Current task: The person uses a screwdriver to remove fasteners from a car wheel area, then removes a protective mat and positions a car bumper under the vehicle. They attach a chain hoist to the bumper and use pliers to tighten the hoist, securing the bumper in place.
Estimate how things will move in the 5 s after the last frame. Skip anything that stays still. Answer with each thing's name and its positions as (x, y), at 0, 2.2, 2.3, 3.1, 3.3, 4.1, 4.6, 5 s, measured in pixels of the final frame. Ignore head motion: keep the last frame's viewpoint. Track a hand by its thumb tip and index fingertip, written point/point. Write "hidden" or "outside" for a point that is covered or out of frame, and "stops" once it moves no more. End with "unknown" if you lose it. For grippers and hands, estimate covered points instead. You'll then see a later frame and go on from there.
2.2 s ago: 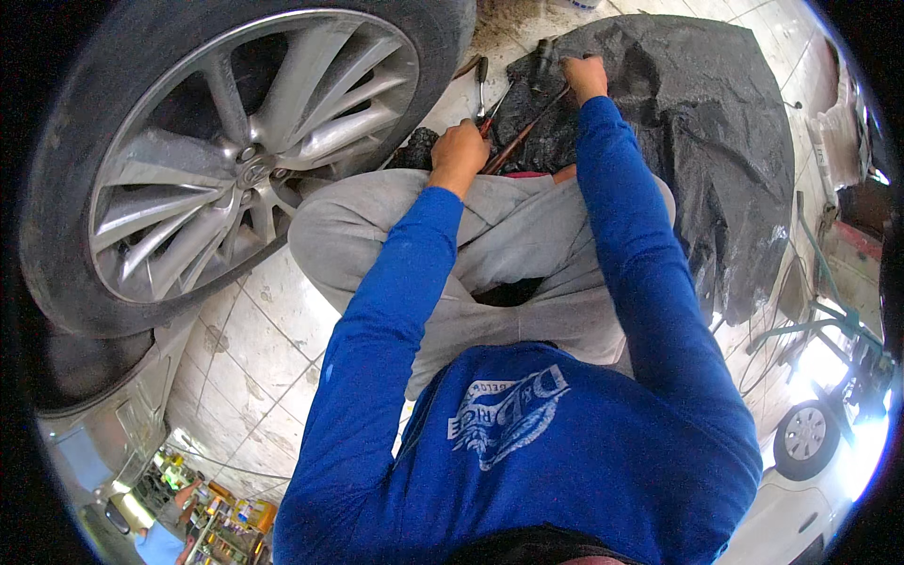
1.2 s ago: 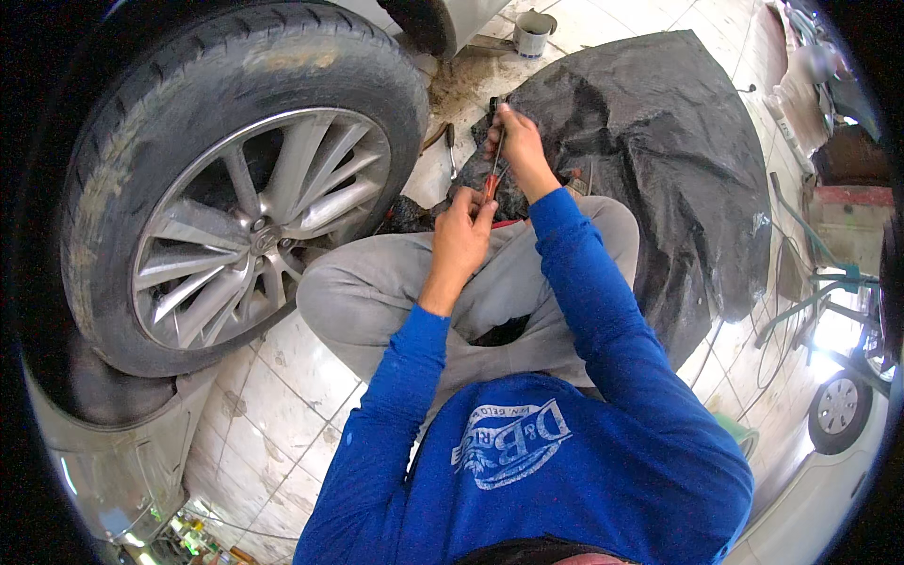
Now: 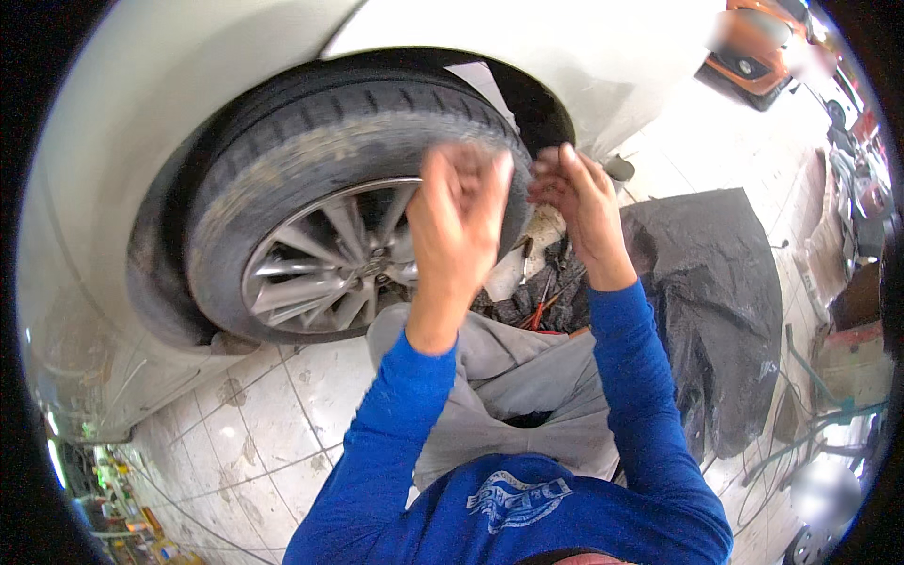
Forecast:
left hand: (503, 166)/(483, 161) (762, 230)/(751, 215) (795, 235)/(787, 225) (734, 278)/(738, 273) (720, 248)/(720, 248) (679, 299)/(656, 309) (751, 523)/(723, 540) (776, 500)/(744, 499)
right hand: (570, 150)/(540, 155) (658, 496)/(661, 514) (652, 497)/(657, 517) (648, 495)/(654, 515) (642, 501)/(649, 506) (846, 414)/(824, 433) (792, 403)/(793, 385) (687, 356)/(702, 340)

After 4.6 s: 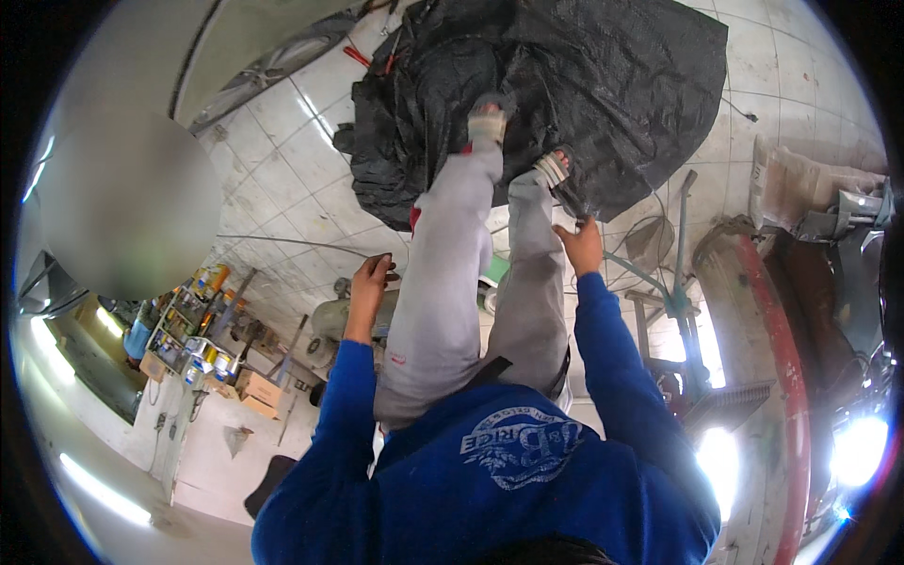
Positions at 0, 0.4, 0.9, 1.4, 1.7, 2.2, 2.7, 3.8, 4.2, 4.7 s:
black plastic mat: (544, 92) (544, 92) (486, 116) (472, 120) (418, 179) (345, 282) (277, 294) hidden hidden hidden
left hand: (386, 258)/(390, 257) (470, 274)/(446, 250) (476, 301)/(457, 281) (440, 341)/(439, 334) (450, 385)/(449, 378) (407, 366)/(337, 355) (199, 385)/(180, 376) unknown
right hand: (555, 227)/(580, 217) (533, 121)/(566, 116) (511, 179)/(518, 173) (496, 170)/(503, 160) (422, 162)/(418, 150) (304, 430)/(273, 374) (350, 557)/(326, 556) unknown

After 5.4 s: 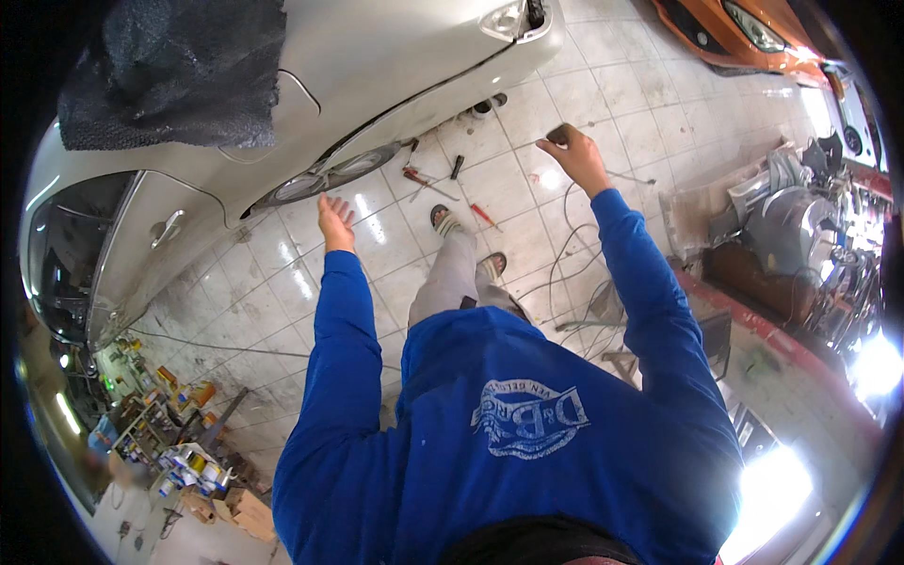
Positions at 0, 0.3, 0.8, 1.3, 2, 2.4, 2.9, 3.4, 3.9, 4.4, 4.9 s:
silver car bumper: (501, 71) (519, 55) (564, 13) outside outside outside outside outside outside outside outside
left hand: (321, 196)/(329, 195) (315, 166)/(315, 170) (314, 175)/(320, 172) (307, 186)/(310, 183) (314, 184)/(322, 188) (317, 183)/(320, 203) (498, 259)/(488, 268) (571, 135)/(561, 145) outside outside (533, 2)/(516, 6)
right hand: (541, 143)/(553, 141) (533, 64)/(542, 42) (523, 58)/(523, 35) (546, 51)/(548, 32) (529, 52)/(532, 39) (547, 46)/(547, 35) (531, 61)/(520, 42) (619, 50)/(610, 42) (716, 91)/(715, 97) outside outside

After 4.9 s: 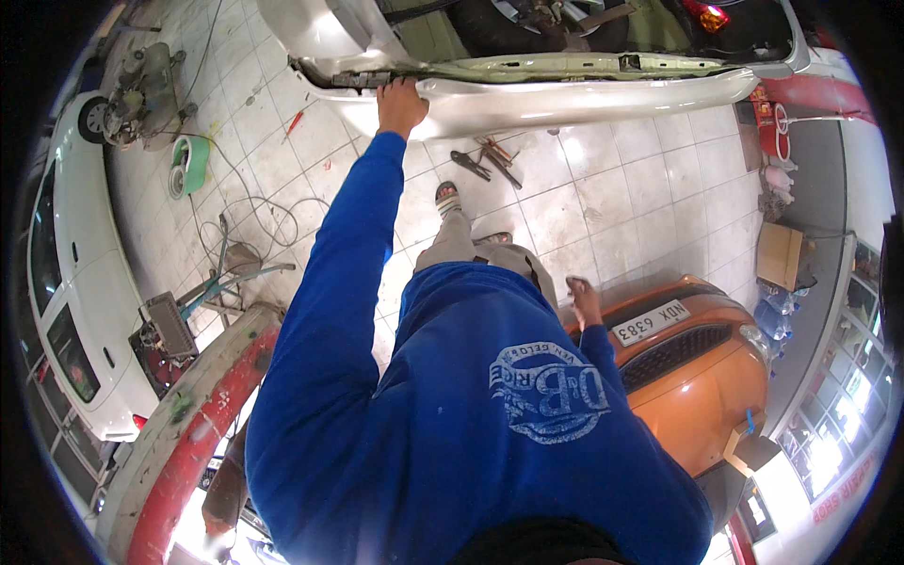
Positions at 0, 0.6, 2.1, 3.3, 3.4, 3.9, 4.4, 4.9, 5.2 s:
silver car bumper: (551, 102) (577, 105) (577, 114) (616, 107) (618, 105) (605, 107) (588, 109) (561, 111) (570, 111)
left hand: (420, 99)/(411, 82) (413, 125)/(401, 107) (415, 120)/(403, 98) (392, 130)/(379, 113) (396, 126)/(384, 109) (401, 122)/(388, 107) (405, 119)/(389, 104) (419, 116)/(404, 100) (420, 112)/(408, 95)
right hand: (567, 280)/(568, 277) (628, 270)/(625, 270) (600, 296)/(596, 299) (627, 106)/(630, 90) (627, 105)/(631, 89) (625, 104)/(628, 81) (597, 120)/(600, 88) stops

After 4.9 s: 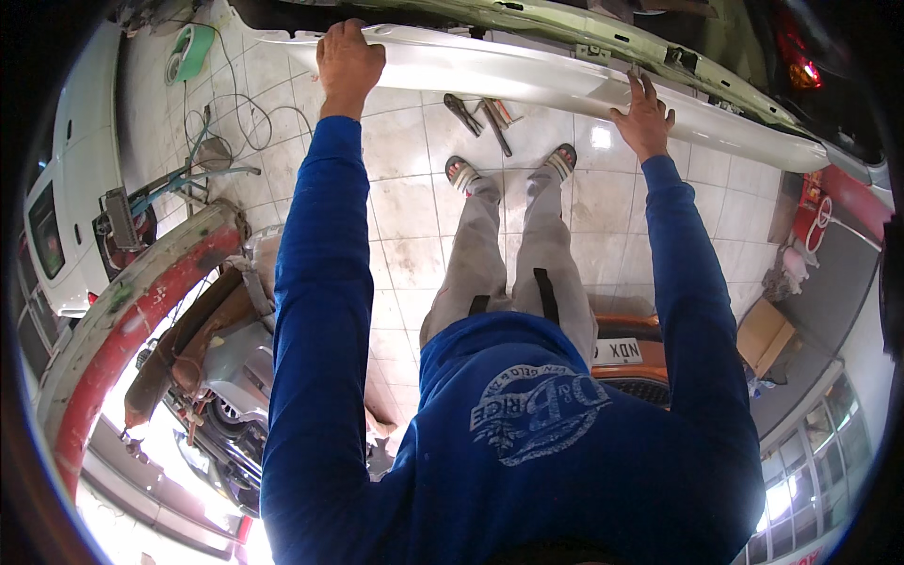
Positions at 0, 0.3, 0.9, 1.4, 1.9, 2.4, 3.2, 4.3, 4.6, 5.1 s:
silver car bumper: (565, 82) (579, 86) (592, 87) (571, 84) (577, 85) (574, 88) (577, 89) (593, 85) stops
right hand: (616, 110)/(632, 72) (612, 110)/(636, 75) (575, 189)/(604, 173) (567, 265)/(586, 260) (561, 255)/(579, 247) (557, 263)/(574, 255) (558, 265)/(575, 259) (596, 186)/(603, 185) outside/(636, 4) outside

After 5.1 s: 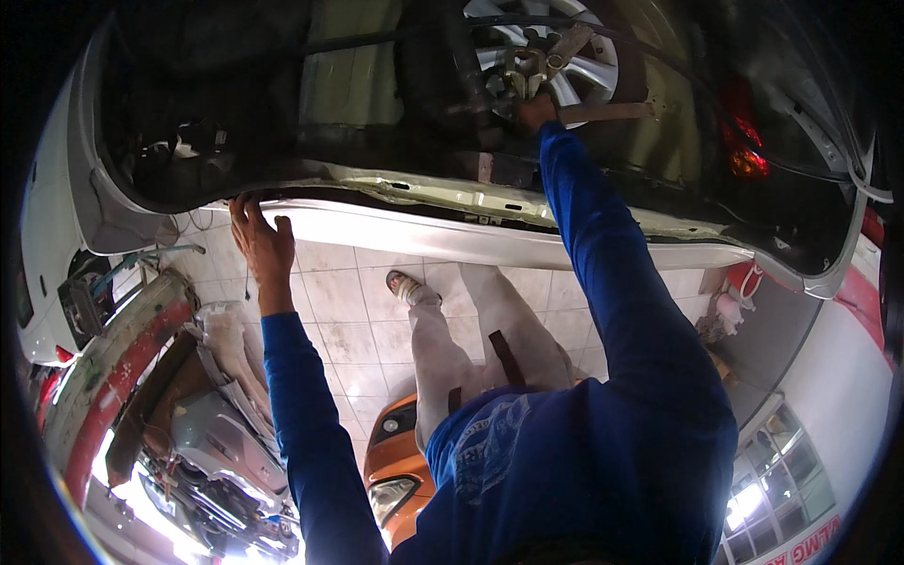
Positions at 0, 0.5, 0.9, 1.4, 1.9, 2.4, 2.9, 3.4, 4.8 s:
silver car bumper: (487, 243) (498, 239) (498, 239) (498, 239) (500, 240) (492, 249) (501, 256) stops
brass-colored metal pulling clamp: (525, 78) (593, 86) (450, 282) (345, 311) (334, 264) (334, 227) (335, 216) (328, 221) (335, 206)
left hand: (275, 218)/(256, 191) (325, 255)/(307, 236) (493, 321)/(450, 286) (378, 333)/(365, 303) (353, 295)/(322, 275) (345, 267)/(306, 232) (346, 254)/(309, 225) (346, 256)/(305, 231) (320, 241)/(303, 199)
right hand: (507, 98)/(528, 101) (587, 126)/(598, 115) (455, 323)/(485, 304) (409, 344)/(413, 324) (376, 231)/(375, 197) (374, 244)/(384, 212) (372, 254)/(373, 225) stops

